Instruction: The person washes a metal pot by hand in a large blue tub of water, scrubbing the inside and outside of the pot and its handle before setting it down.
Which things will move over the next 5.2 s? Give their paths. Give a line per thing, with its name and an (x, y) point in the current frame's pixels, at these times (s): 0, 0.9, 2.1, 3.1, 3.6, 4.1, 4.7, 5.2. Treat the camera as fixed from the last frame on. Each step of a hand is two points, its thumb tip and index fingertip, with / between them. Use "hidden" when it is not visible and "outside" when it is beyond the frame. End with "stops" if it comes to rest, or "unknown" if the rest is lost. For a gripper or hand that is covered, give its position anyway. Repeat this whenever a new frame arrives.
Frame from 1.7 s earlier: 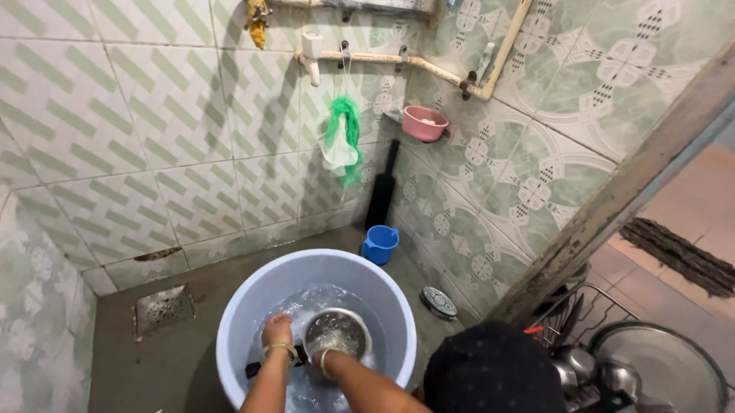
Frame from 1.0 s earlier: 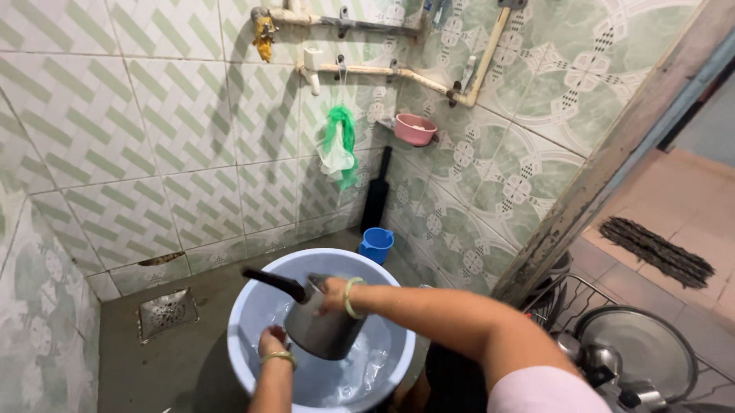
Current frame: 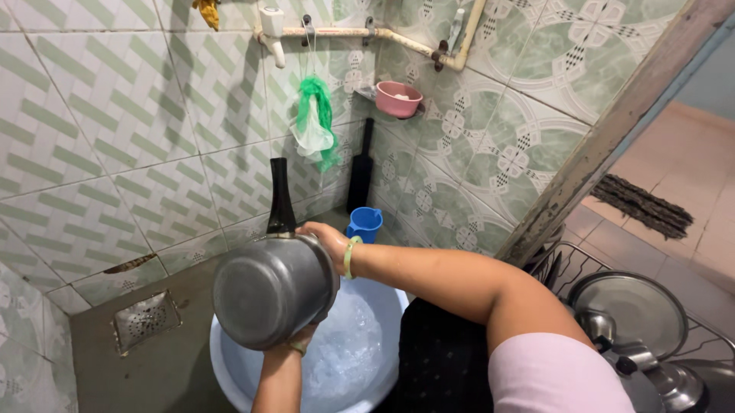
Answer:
metal pressure cooker pot with black handle: (276, 290) (277, 285) (271, 264) (274, 263) (273, 266) (277, 267) (303, 267) (301, 266)
left hand: (282, 287)/(304, 277) (265, 291)/(293, 281) (257, 303)/(222, 281) (284, 299)/(214, 278) (283, 303)/(213, 276) (281, 306)/(215, 276) (294, 309)/(244, 265) (277, 309)/(245, 270)
right hand: (301, 229)/(292, 240) (293, 222)/(281, 235) (302, 315)/(275, 301) (296, 303)/(290, 279) (310, 280)/(295, 255) (309, 314)/(289, 297) (295, 288)/(284, 271) (309, 304)/(288, 289)

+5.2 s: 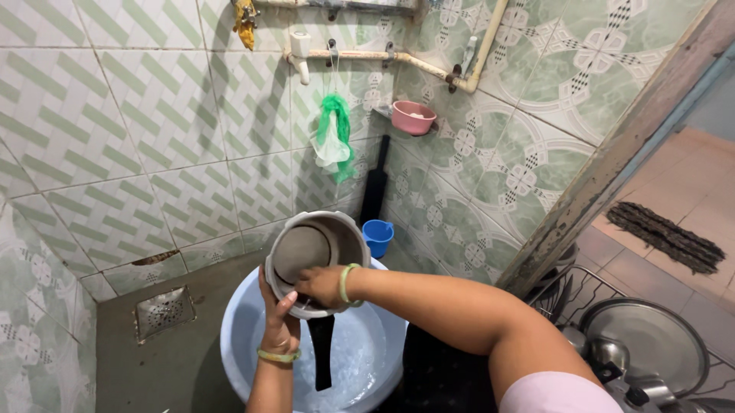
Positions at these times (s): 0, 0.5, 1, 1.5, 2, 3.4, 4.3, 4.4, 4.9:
metal pressure cooker pot with black handle: (317, 263) (329, 266) (328, 268) (328, 267) (319, 265) (280, 260) (299, 273) (304, 279) (321, 311)
left hand: (293, 296)/(267, 261) (304, 300)/(280, 260) (307, 301)/(278, 259) (306, 300)/(277, 257) (299, 300)/(267, 259) (285, 296)/(226, 261) (306, 287)/(250, 280) (312, 288)/(255, 283) (322, 319)/(278, 302)
right hand: (321, 300)/(303, 285) (318, 284)/(309, 267) (315, 288)/(296, 272) (319, 275)/(303, 239) (332, 274)/(334, 266) (307, 283)/(310, 252) (342, 317)/(325, 303) (348, 313)/(333, 299) (368, 327)/(344, 309)

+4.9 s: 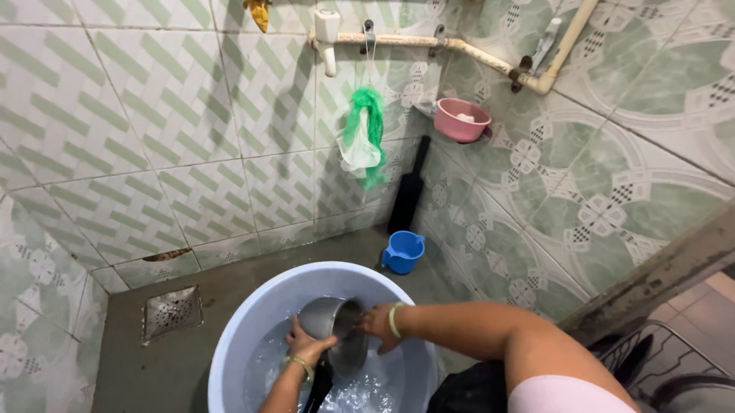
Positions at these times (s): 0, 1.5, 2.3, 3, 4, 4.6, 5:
metal pressure cooker pot with black handle: (333, 330) (341, 300) (369, 341) (368, 359) (339, 325) (353, 335) (347, 332)
left hand: (334, 340)/(287, 315) (303, 298)/(313, 298) (335, 313)/(346, 317) (347, 350)/(350, 359) (312, 319)/(315, 296) (328, 321)/(334, 301) (329, 333)/(312, 302)
right hand: (384, 355)/(358, 330) (387, 317)/(382, 319) (358, 343)/(363, 322) (354, 333)/(370, 334) (384, 359)/(361, 342) (390, 371)/(371, 355) (390, 355)/(371, 342)

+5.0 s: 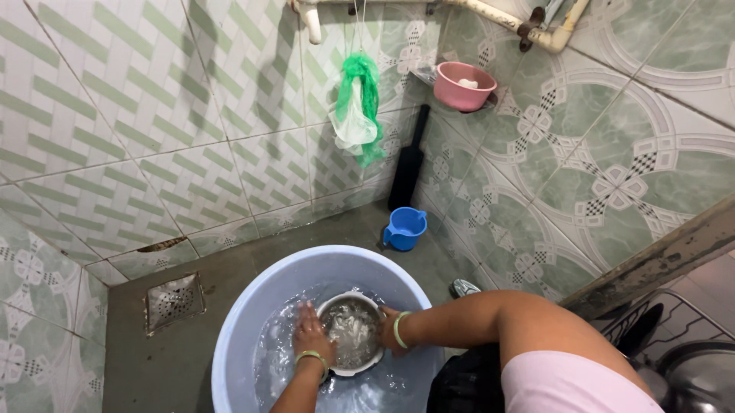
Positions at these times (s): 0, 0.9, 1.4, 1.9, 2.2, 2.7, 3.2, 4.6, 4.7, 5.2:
metal pressure cooker pot with black handle: (350, 334) (342, 334) (327, 321) (339, 313) (327, 291) (331, 286) (324, 281) (344, 322) (341, 324) (333, 328)
left hand: (331, 339)/(311, 305) (370, 376)/(361, 363) (362, 344)/(352, 338) (307, 294)/(309, 304) (289, 287)/(310, 282) (283, 287)/(305, 276) (277, 286)/(298, 272) (369, 361)/(364, 352) (368, 366)/(362, 352) (354, 367)/(358, 355)
right hand: (397, 355)/(378, 340) (392, 347)/(367, 327) (383, 342)/(369, 300) (369, 312)/(365, 287) (353, 303)/(349, 263) (343, 261)/(349, 221) (324, 297)/(321, 250) (381, 345)/(384, 318) (385, 341)/(388, 323) (381, 330)/(370, 323)

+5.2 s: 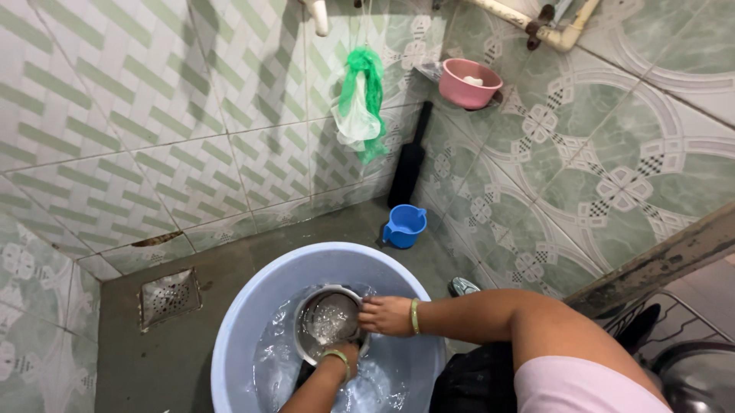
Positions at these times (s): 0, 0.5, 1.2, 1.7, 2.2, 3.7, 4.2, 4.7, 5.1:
metal pressure cooker pot with black handle: (331, 325) (351, 324) (355, 334) (351, 336) (356, 344) (376, 352) (381, 345) (376, 360) (368, 356)
left hand: (350, 364)/(354, 353) (343, 374)/(350, 356) (331, 323)/(324, 323) (325, 331)/(324, 332) (324, 332)/(326, 337) (350, 335)/(361, 324) (352, 349)/(364, 346) (351, 348)/(362, 348) (331, 331)/(334, 324)
right hand: (380, 329)/(369, 322) (398, 365)/(372, 349) (398, 349)/(385, 351) (392, 346)/(380, 349) (393, 355)/(378, 361) (351, 334)/(373, 324) (350, 304)/(357, 316) (357, 330)/(359, 336) (372, 351)/(369, 344)

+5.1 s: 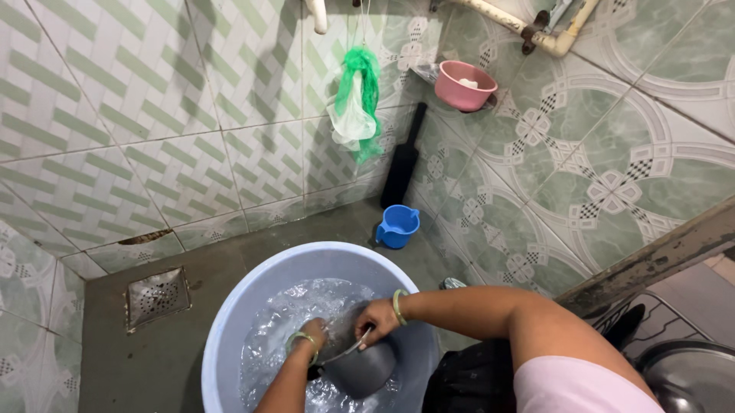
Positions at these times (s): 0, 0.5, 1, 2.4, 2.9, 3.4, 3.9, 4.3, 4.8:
metal pressure cooker pot with black handle: (359, 354) (345, 319) (344, 322) (343, 326) (359, 331) (345, 316) (312, 302) (314, 323) (333, 331)
left hand: (323, 330)/(326, 324) (318, 316)/(315, 310) (316, 305)/(321, 286) (322, 317)/(317, 317) (340, 301)/(345, 311) (343, 299)/(354, 308) (298, 319)/(308, 323) (295, 340)/(276, 332) (319, 326)/(302, 300)
right hand: (364, 349)/(361, 342) (374, 350)/(373, 340) (387, 355)/(357, 337) (363, 350)/(374, 336) (344, 343)/(347, 317) (318, 315)/(299, 279) (294, 278)/(299, 258) (335, 303)/(339, 290) (339, 325)/(339, 327)

